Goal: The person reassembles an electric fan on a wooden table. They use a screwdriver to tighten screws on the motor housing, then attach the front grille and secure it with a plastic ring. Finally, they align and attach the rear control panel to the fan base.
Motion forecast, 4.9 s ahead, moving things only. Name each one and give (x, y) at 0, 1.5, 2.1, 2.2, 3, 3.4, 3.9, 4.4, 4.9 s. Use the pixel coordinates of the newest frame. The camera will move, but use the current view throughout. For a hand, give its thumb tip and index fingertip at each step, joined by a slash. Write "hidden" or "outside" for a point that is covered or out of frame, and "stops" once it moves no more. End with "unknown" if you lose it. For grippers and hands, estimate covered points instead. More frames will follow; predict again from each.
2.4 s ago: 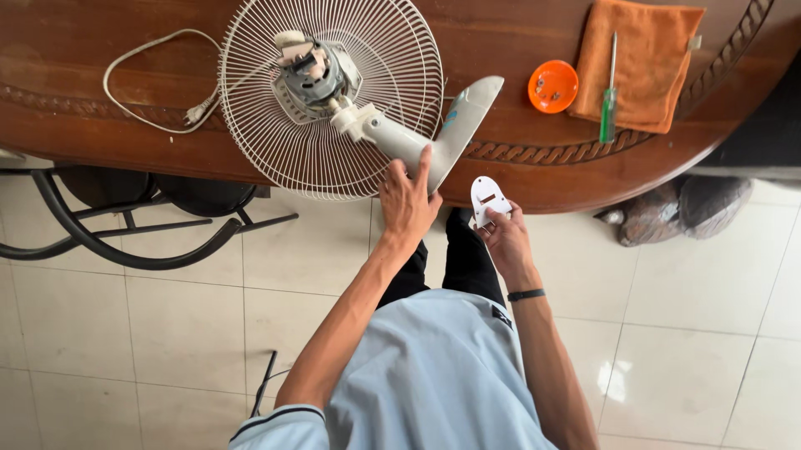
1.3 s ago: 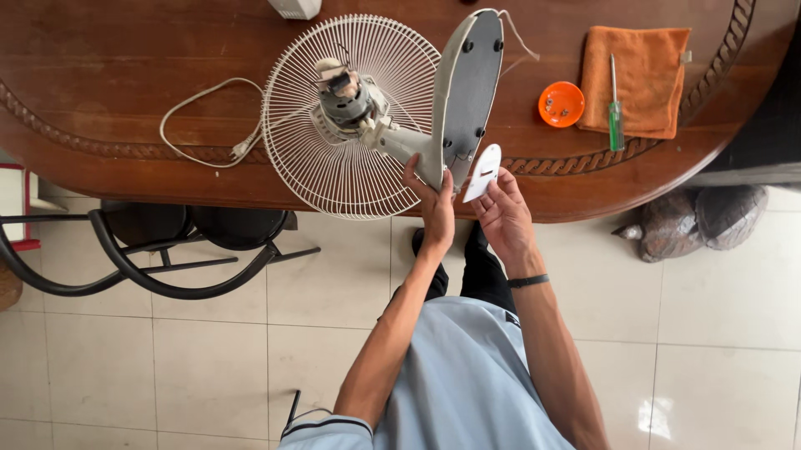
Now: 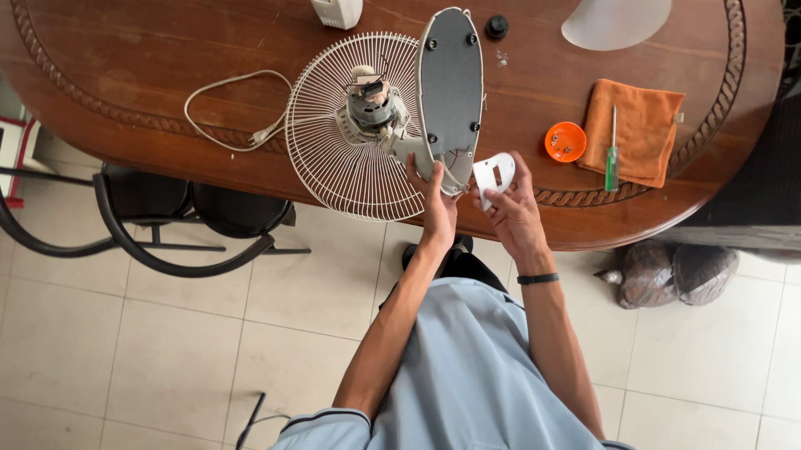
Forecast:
white electric fan with wire grille: (390, 122) (391, 114) stops
white plastic cover panel: (494, 176) (463, 158) (441, 156) (441, 157) (440, 154) stops
left hand: (435, 168)/(411, 154) (411, 154)/(396, 145) (410, 153)/(397, 145) (410, 154)/(397, 145) (408, 154)/(398, 143) (406, 156)/(396, 143) (412, 150)/(397, 147) (430, 127)/(411, 111) (432, 138)/(408, 115)
right hand: (492, 192)/(505, 160) (481, 166)/(474, 165) (451, 168)/(458, 158) (450, 168)/(458, 158) (452, 162)/(459, 149) (451, 166)/(464, 145) (450, 164)/(455, 156) (450, 164)/(456, 157) (446, 168)/(459, 126)

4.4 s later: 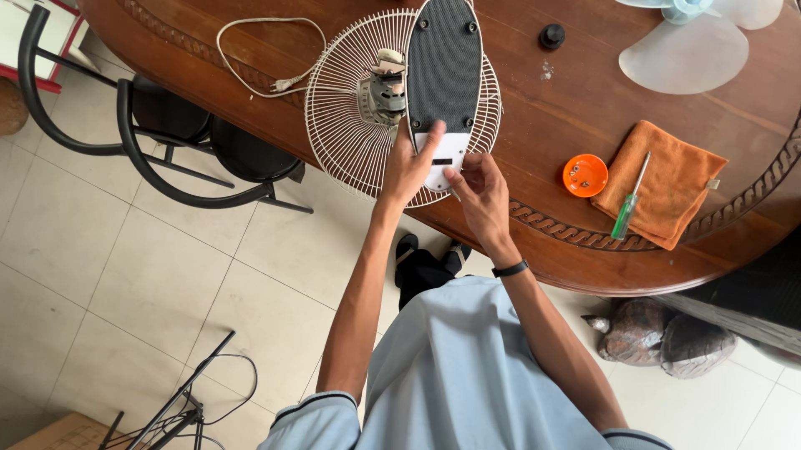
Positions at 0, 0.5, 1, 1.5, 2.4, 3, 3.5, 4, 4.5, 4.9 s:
white electric fan with wire grille: (412, 101) (407, 101) (406, 103) (407, 101) (416, 100) (415, 101) (412, 104) (410, 101) (402, 96) (393, 94)
small orange bowl: (584, 175) (584, 175) (584, 175) (584, 175) (546, 184) (507, 193) stops
small metal screw: hidden hidden hidden hidden hidden hidden hidden (514, 194) (457, 156) (446, 148)
left hand: (438, 128)/(426, 108) (438, 140)/(422, 111) (436, 140)/(418, 109) (437, 136)/(428, 114) (439, 149)/(429, 134) (440, 148)/(424, 125) (438, 150)/(427, 128) (438, 152)/(428, 132) (436, 147)/(424, 123) (430, 146)/(417, 117)
right hand: (448, 171)/(457, 166) (442, 175)/(467, 135) (447, 174)/(463, 153) (456, 168)/(468, 151) (544, 198)/(537, 205) (517, 212)/(517, 221) (513, 204)/(518, 196) (516, 196)/(524, 194) (466, 160)/(466, 161) (448, 156)/(454, 152)

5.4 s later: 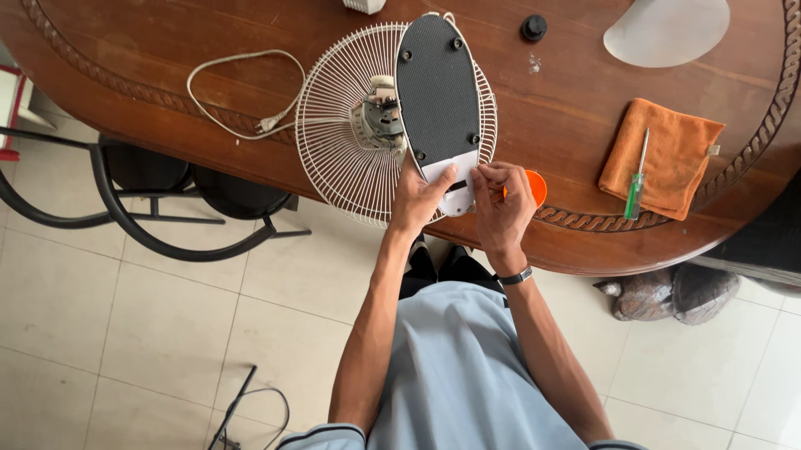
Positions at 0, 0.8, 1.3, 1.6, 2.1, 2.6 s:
white electric fan with wire grille: (407, 117) (407, 119) (412, 121) (412, 120) (415, 121) (433, 117)
white plastic cover panel: (454, 183) (455, 184) (457, 187) (455, 181) (436, 184) (450, 178)
left hand: (455, 168)/(435, 134) (457, 169)/(439, 138) (457, 170)/(442, 141) (457, 169)/(442, 140) (435, 172)/(419, 149) (451, 166)/(432, 142)
right hand: (474, 172)/(484, 174) (472, 176)/(483, 174) (475, 181)/(483, 178) (497, 191)/(500, 187) (616, 199)/(636, 201) (613, 201)/(610, 207)

